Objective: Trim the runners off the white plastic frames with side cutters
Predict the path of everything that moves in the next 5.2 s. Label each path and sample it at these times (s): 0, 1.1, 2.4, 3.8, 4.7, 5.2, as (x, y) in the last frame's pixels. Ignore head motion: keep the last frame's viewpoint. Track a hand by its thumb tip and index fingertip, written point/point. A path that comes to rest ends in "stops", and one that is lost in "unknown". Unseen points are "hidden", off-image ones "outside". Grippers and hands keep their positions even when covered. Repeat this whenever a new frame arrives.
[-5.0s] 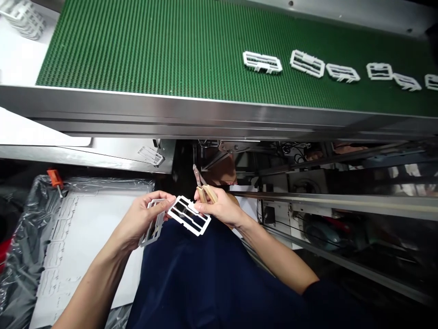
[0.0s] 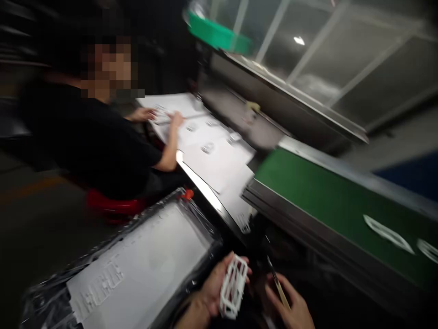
white plastic frame: (234, 285) outside outside outside outside outside
white plastic frame: (229, 294) outside outside outside outside outside
left hand: (232, 252)/(246, 262) (313, 321)/outside (323, 316)/(321, 324) outside outside outside

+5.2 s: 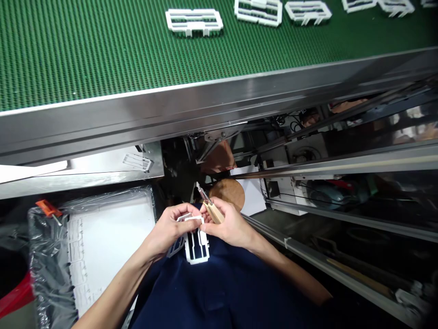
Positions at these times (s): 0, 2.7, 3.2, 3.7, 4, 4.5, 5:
side cutters with tan handles: (208, 204) hidden hidden (255, 188) (275, 154) (207, 204) (209, 206)
white plastic frame: (178, 237) hidden hidden (128, 153) (184, 193) (176, 215) (175, 225)
white plastic frame: (194, 21) (194, 21) (194, 21) outside (214, 176) (204, 237) (199, 245)
right hand: (202, 228)/(203, 215) (162, 169)/(156, 166) unknown

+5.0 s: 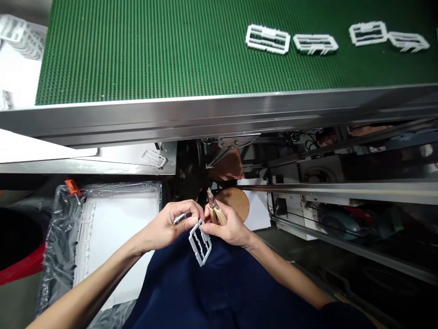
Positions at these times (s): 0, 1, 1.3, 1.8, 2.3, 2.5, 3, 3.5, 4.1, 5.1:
side cutters with tan handles: (214, 207) (222, 226) (223, 228) (227, 222) (228, 213) (227, 214) (226, 214) (218, 191) (234, 185) (215, 195)
white plastic frame: (181, 218) (185, 225) (187, 226) (186, 227) (184, 235) (185, 238) (184, 237) (189, 232) (185, 227) (176, 228)
white plastic frame: (200, 243) (200, 252) (200, 254) (199, 254) (191, 231) (191, 231) (191, 233) (197, 225) (181, 214) (169, 215)
left hand: (201, 218)/(197, 226) (198, 226)/(196, 234) (199, 228)/(196, 237) (203, 228)/(199, 233) (196, 209)/(207, 208) (192, 206)/(208, 205) (194, 207)/(209, 207) (204, 203)/(212, 208) (173, 189)/(195, 188) (153, 192)/(178, 187)
right hand: (202, 229)/(207, 218) (242, 229)/(234, 222) (246, 230)/(236, 225) (238, 225)/(249, 226) (234, 219)/(234, 215) (232, 221)/(230, 214) (230, 219)/(230, 214) (211, 202)/(216, 200) (232, 190)/(233, 188) (207, 203)/(208, 201)

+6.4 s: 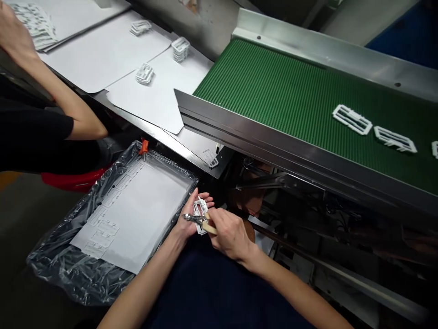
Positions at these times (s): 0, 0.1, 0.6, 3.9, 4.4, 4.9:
side cutters with tan handles: (203, 222) (217, 212) (202, 188) hidden hidden hidden
white plastic frame: (199, 218) (197, 215) (181, 201) hidden hidden outside
white plastic frame: (202, 212) (202, 210) (181, 194) hidden hidden hidden
left hand: (199, 189)/(207, 194) (194, 189)/(204, 192) (175, 175)/(183, 174) unknown
right hand: (213, 224)/(209, 220) (212, 218)/(210, 214) (189, 197)/(196, 197) unknown

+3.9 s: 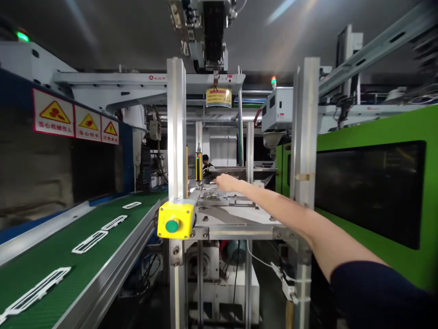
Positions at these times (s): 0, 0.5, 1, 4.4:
right hand: (217, 186)/(217, 185) (212, 192)/(214, 190) (217, 192)/(215, 196) unknown

